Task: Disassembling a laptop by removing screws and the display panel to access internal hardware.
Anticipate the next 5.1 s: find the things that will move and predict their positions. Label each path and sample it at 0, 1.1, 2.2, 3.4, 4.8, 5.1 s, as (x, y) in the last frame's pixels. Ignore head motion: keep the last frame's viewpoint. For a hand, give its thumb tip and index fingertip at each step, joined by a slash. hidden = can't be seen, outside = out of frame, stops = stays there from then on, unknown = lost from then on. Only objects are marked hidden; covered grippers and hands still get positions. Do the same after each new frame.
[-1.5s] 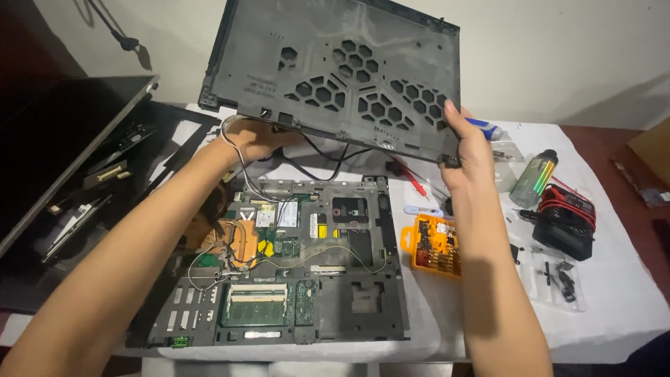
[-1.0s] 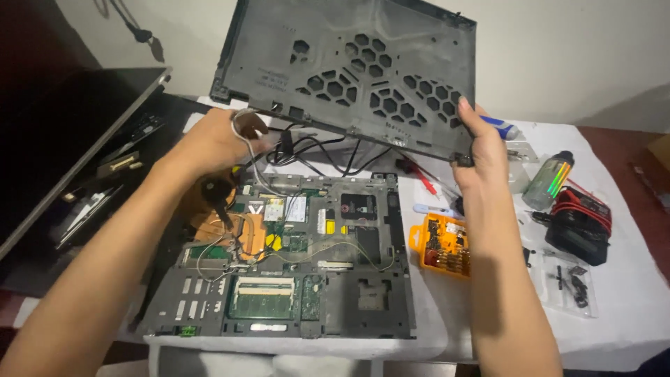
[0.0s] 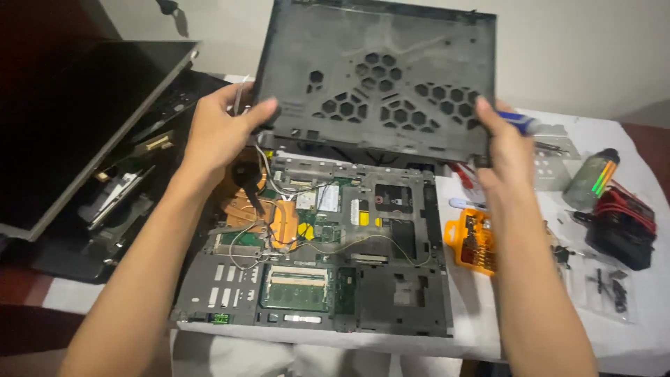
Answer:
gray laptop lid with hexagonal pattern: (375, 79) (350, 103) (349, 106) (353, 106) stops
blue-handled screwdriver: (515, 123) (454, 135) (474, 123) (507, 112) (483, 120) (474, 127)
left hand: (279, 104)/(255, 85) (259, 133)/(233, 107) (258, 114)/(236, 104) (253, 99)/(238, 93) (297, 118)/(306, 116) (256, 107)/(259, 117)
right hand: (477, 101)/(490, 102) (434, 125)/(452, 121) (440, 118)/(455, 105) (481, 91)/(481, 92) (456, 106)/(460, 106) (444, 127)/(451, 108)

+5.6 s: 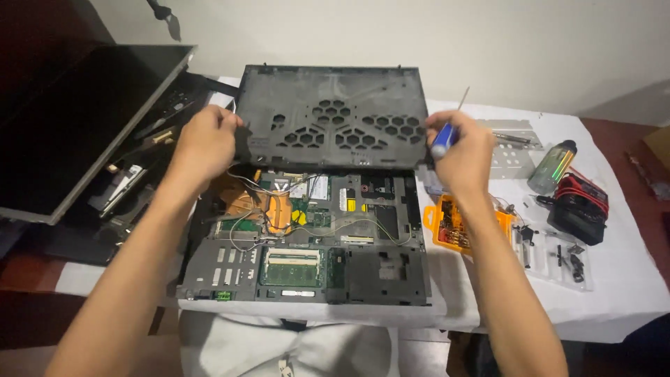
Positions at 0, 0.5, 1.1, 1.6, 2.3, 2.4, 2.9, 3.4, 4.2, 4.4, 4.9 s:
blue-handled screwdriver: (445, 137) (431, 156) (406, 180) (454, 188) (531, 187) (517, 185) (333, 182) (135, 161) (143, 173) (140, 175) (184, 175)
LCD display panel: (79, 124) (79, 124) (79, 124) (79, 124) (79, 124) (79, 124) (79, 124) (79, 124) (96, 124) (95, 124) (117, 120)
left hand: (228, 117)/(236, 124) (250, 134)/(246, 131) (311, 201)/(314, 197) (376, 199)/(363, 193) (452, 222)/(442, 215) (445, 220)/(431, 209) (20, 209)/(12, 194) (60, 220)/(53, 212) (72, 214)/(76, 205) (76, 212)/(82, 204) (56, 207)/(63, 196)
right hand: (430, 140)/(425, 127) (410, 149)/(416, 138) (378, 167)/(374, 154) (439, 161)/(429, 158) (571, 180)/(522, 149) (557, 179)/(509, 150) (297, 140)/(292, 155) (84, 171)/(124, 182) (89, 176)/(131, 189) (77, 191)/(120, 191) (135, 199)/(167, 188)

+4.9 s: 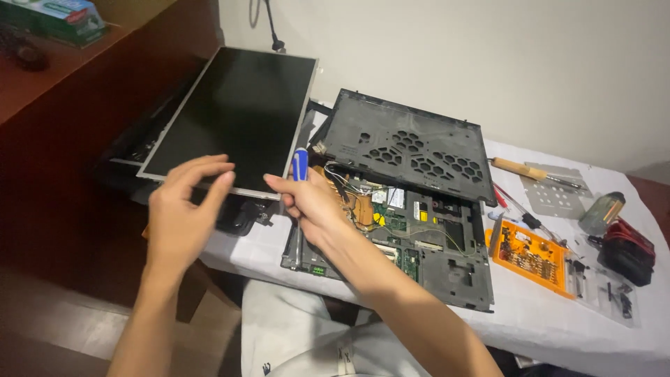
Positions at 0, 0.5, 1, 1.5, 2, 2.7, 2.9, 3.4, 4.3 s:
blue-handled screwdriver: (300, 168) (364, 203) (417, 283) (529, 282) (499, 304) outside outside (521, 351) (496, 279)
LCD display panel: (236, 120) (275, 131) (294, 174) (357, 253) (381, 306) outside outside (393, 344) (373, 294)
left hand: (228, 173)/(231, 167) (197, 158)/(172, 125) (240, 142)/(240, 135) (319, 220)/(324, 207) (327, 256)/(340, 251) (331, 323)/(333, 318) (321, 334)/(331, 310) (318, 331)/(322, 331) (208, 141)/(215, 133)
right hand: (265, 180)/(283, 176) (330, 222)/(360, 226) (382, 288)/(402, 295) (498, 269)/(495, 246) (466, 292)/(473, 300) outside outside (485, 354)/(486, 367) (465, 273)/(463, 269)

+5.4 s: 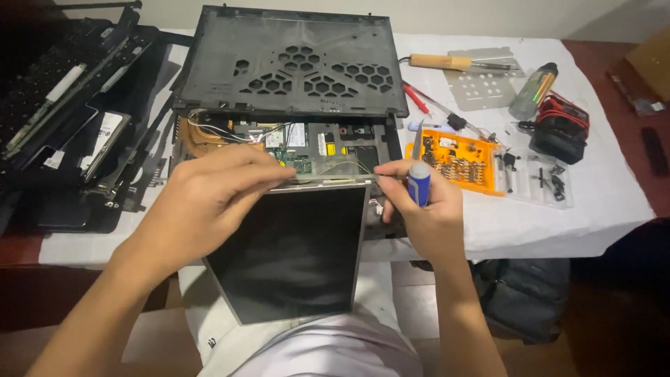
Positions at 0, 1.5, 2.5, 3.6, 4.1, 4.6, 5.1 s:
blue-handled screwdriver: (419, 186) (448, 124) (444, 121) (439, 132) (437, 132) (435, 135) (436, 144)
LCD display panel: (293, 251) (316, 237) (314, 232) (311, 235) (312, 235) stops
thin metal display bracket: (325, 178) (323, 197) (321, 196) (317, 197) (318, 196) stops
left hand: (271, 185)/(290, 173) (289, 196)/(300, 194) (292, 197)/(302, 192) stops
right hand: (384, 178)/(378, 173) (442, 134)/(467, 141) (437, 133)/(441, 143) (442, 141)/(464, 147) (446, 140)/(461, 148) (443, 143)/(463, 147) (445, 154)/(459, 156)

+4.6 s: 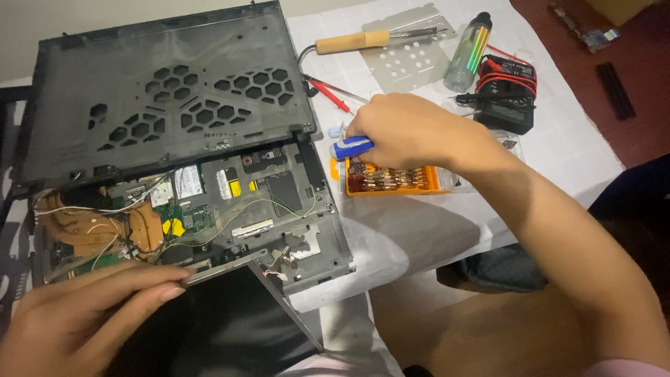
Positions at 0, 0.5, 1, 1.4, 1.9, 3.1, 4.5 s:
blue-handled screwdriver: (353, 147) (357, 157) (358, 153) (360, 151) (349, 157) (285, 255) (292, 262)
LCD display panel: (215, 327) (220, 324) (218, 323) (214, 330) (200, 350) outside outside
thin metal display bracket: (220, 269) (220, 268) (219, 268) (220, 267) (222, 259) outside outside
left hand: (172, 294)/(188, 273) (172, 294)/(189, 270) (172, 295)/(187, 270) (173, 288)/(187, 281) (170, 290)/(175, 279) (159, 296)/(131, 284) (181, 282)/(192, 264)
right hand: (367, 153)/(387, 156) (371, 166)/(387, 166) (371, 161)/(387, 164) (366, 161)/(384, 163) (305, 193)/(309, 194) (226, 257)/(222, 260) (229, 269)/(217, 250)

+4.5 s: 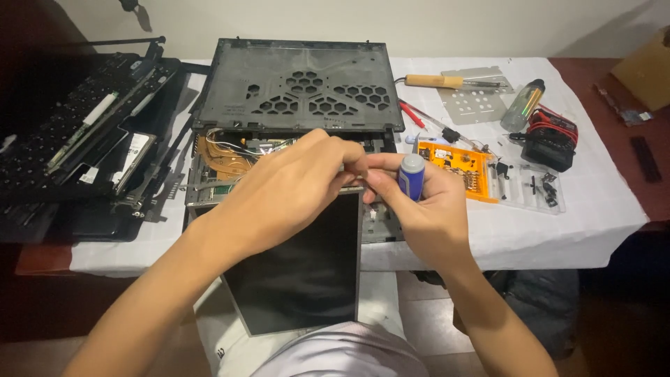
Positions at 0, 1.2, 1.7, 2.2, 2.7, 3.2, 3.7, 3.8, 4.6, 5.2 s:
blue-handled screwdriver: (411, 178) (329, 86) (301, 93) (315, 99) (331, 98) (343, 97) (348, 99) (348, 99) (350, 99) (358, 97)
thin metal display bracket: (246, 153) (309, 181) (300, 189) (296, 189) (298, 192) stops
left hand: (341, 176)/(349, 167) (302, 32)/(319, 38) (278, 34)/(293, 33) (300, 46)/(313, 40) (326, 46)/(341, 37) (347, 47)/(356, 26) (356, 47)/(364, 23) (354, 49)/(357, 16) (353, 51)/(364, 38) (365, 53)/(376, 21)
right hand: (373, 173)/(362, 165) (365, 170)/(361, 157) (360, 180)/(352, 171) (359, 182)/(350, 171) (361, 182)/(352, 171) (362, 184)/(354, 175) (363, 185)/(355, 177) stops

